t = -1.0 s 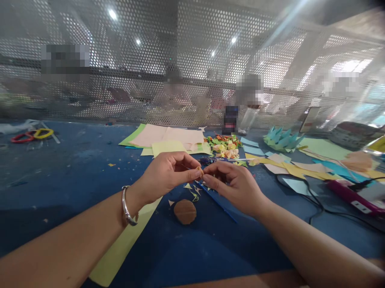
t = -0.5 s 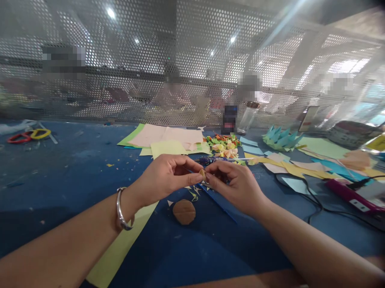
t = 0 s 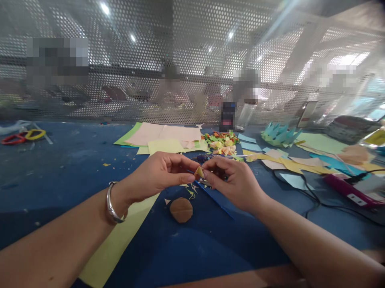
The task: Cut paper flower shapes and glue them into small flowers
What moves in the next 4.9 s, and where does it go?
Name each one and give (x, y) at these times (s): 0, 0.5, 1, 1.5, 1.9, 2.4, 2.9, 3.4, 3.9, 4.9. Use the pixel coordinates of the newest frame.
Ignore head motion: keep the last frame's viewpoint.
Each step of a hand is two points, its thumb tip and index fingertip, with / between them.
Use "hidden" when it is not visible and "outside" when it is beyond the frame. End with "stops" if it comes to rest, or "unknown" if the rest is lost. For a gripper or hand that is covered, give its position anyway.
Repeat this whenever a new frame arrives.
small peach and yellow paper flower: (199, 173) (198, 174) (198, 176) (196, 180) (197, 180) (193, 190) (189, 202) (193, 196) (197, 181) (198, 177)
left hand: (197, 180)/(204, 169) (196, 174)/(201, 170) (199, 177)/(198, 176) (200, 181)/(194, 178) (198, 178)/(194, 175) (194, 185)/(191, 181) (195, 193)/(190, 190) (196, 183)/(196, 181) (195, 186)/(196, 172) (199, 184)/(196, 170)
right hand: (203, 173)/(201, 175) (204, 173)/(202, 175) (202, 178)/(198, 177) (202, 182)/(198, 183) (202, 182)/(197, 182) (199, 190)/(194, 190) (199, 203)/(190, 202) (200, 197)/(193, 196) (203, 183)/(197, 179) (203, 180)/(197, 176)

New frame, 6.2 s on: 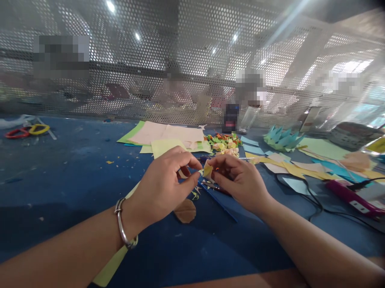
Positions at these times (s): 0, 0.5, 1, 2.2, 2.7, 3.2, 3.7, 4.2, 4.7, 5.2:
small peach and yellow paper flower: (206, 170) (206, 170) (206, 170) (205, 172) (205, 174) (204, 174) (203, 173) (203, 177) (201, 179) (200, 179)
left hand: (198, 173)/(200, 173) (198, 172)/(199, 175) (196, 173)/(200, 173) (201, 178)/(200, 174) (201, 176)/(203, 174) (198, 174)/(202, 176) (201, 176)/(197, 178) (200, 181)/(198, 181) (196, 181)/(197, 183) (195, 181)/(194, 184)
right hand: (211, 173)/(207, 167) (211, 173)/(207, 166) (210, 173)/(207, 168) (209, 175)/(205, 170) (209, 176)/(205, 172) (207, 177)/(202, 173) (208, 178)/(201, 171) (205, 181)/(200, 177) (207, 179)/(201, 178) (206, 180)/(203, 182)

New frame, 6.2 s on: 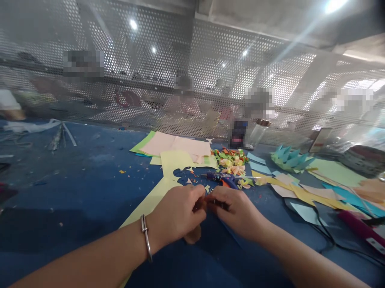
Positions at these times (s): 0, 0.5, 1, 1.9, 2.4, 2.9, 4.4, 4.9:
small peach and yellow paper flower: hidden hidden hidden (204, 182) (211, 192) (211, 190) (202, 188) (196, 177)
left hand: (198, 209)/(200, 209) (203, 202)/(205, 204) (196, 203)/(202, 202) (202, 182)/(202, 185) (207, 194)/(208, 197) (205, 192)/(206, 195) (200, 186)/(201, 186) (191, 175)/(194, 174)
right hand: (211, 205)/(205, 210) (241, 138)/(241, 133) (236, 136)/(240, 128) (232, 154)/(230, 154) (218, 197)/(212, 185) (216, 198)/(211, 191) (232, 183)/(236, 186) (231, 186)/(235, 183)

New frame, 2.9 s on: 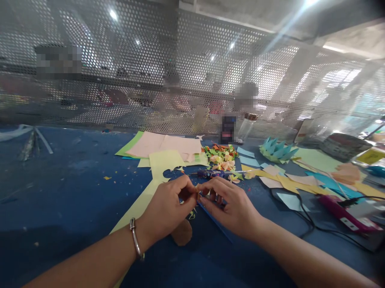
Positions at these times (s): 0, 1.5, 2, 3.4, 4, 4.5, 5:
small peach and yellow paper flower: (199, 193) (190, 191) (183, 181) (186, 177) stops
blue hot glue gun: (215, 174) (218, 180) (220, 177) (225, 173) stops
left hand: (193, 195)/(194, 198) (188, 189)/(189, 189) (179, 179)/(181, 177) (186, 180)/(183, 169) stops
right hand: (204, 200)/(198, 193) (221, 182)/(225, 184) (220, 184)/(224, 180) (221, 188)/(233, 199) stops

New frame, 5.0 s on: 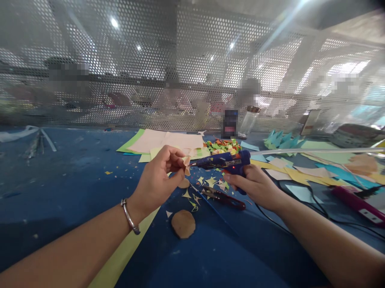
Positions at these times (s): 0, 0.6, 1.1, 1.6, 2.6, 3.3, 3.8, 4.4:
small peach and yellow paper flower: (186, 165) (179, 158) (191, 169) (201, 181) (202, 180) (207, 180) stops
blue hot glue gun: (226, 162) (232, 157) (229, 172) (224, 170) stops
left hand: (186, 171)/(184, 160) (179, 164)/(178, 152) (188, 177)/(190, 161) (197, 187)/(202, 167) (201, 187)/(200, 165) (204, 183)/(197, 166) (197, 187)/(210, 187) (200, 187)/(209, 186)
right hand: (223, 174)/(237, 189) (226, 164)/(232, 172) (229, 164)/(237, 169) (209, 192)/(204, 175) (211, 189)/(211, 187) (216, 186)/(216, 190) stops

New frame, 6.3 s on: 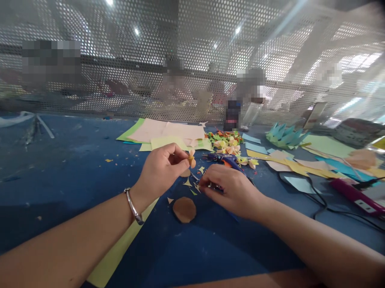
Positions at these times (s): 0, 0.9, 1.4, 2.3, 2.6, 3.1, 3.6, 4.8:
small peach and yellow paper flower: (192, 158) (203, 167) (206, 168) (206, 167) (206, 168) (206, 168) (205, 168) (198, 161)
left hand: (191, 161)/(189, 160) (204, 172)/(196, 173) (207, 174)/(196, 174) (201, 173)/(199, 177) (203, 174)/(198, 178) (203, 175)/(197, 178) (203, 173)/(198, 177) (199, 165)/(194, 167)
right hand: (205, 187)/(204, 190) (215, 173)/(212, 173) (214, 175)/(212, 173) (213, 174)/(210, 168) (214, 173)/(211, 172) (213, 174)/(211, 174) (212, 174)/(210, 175) (209, 173)/(210, 166)

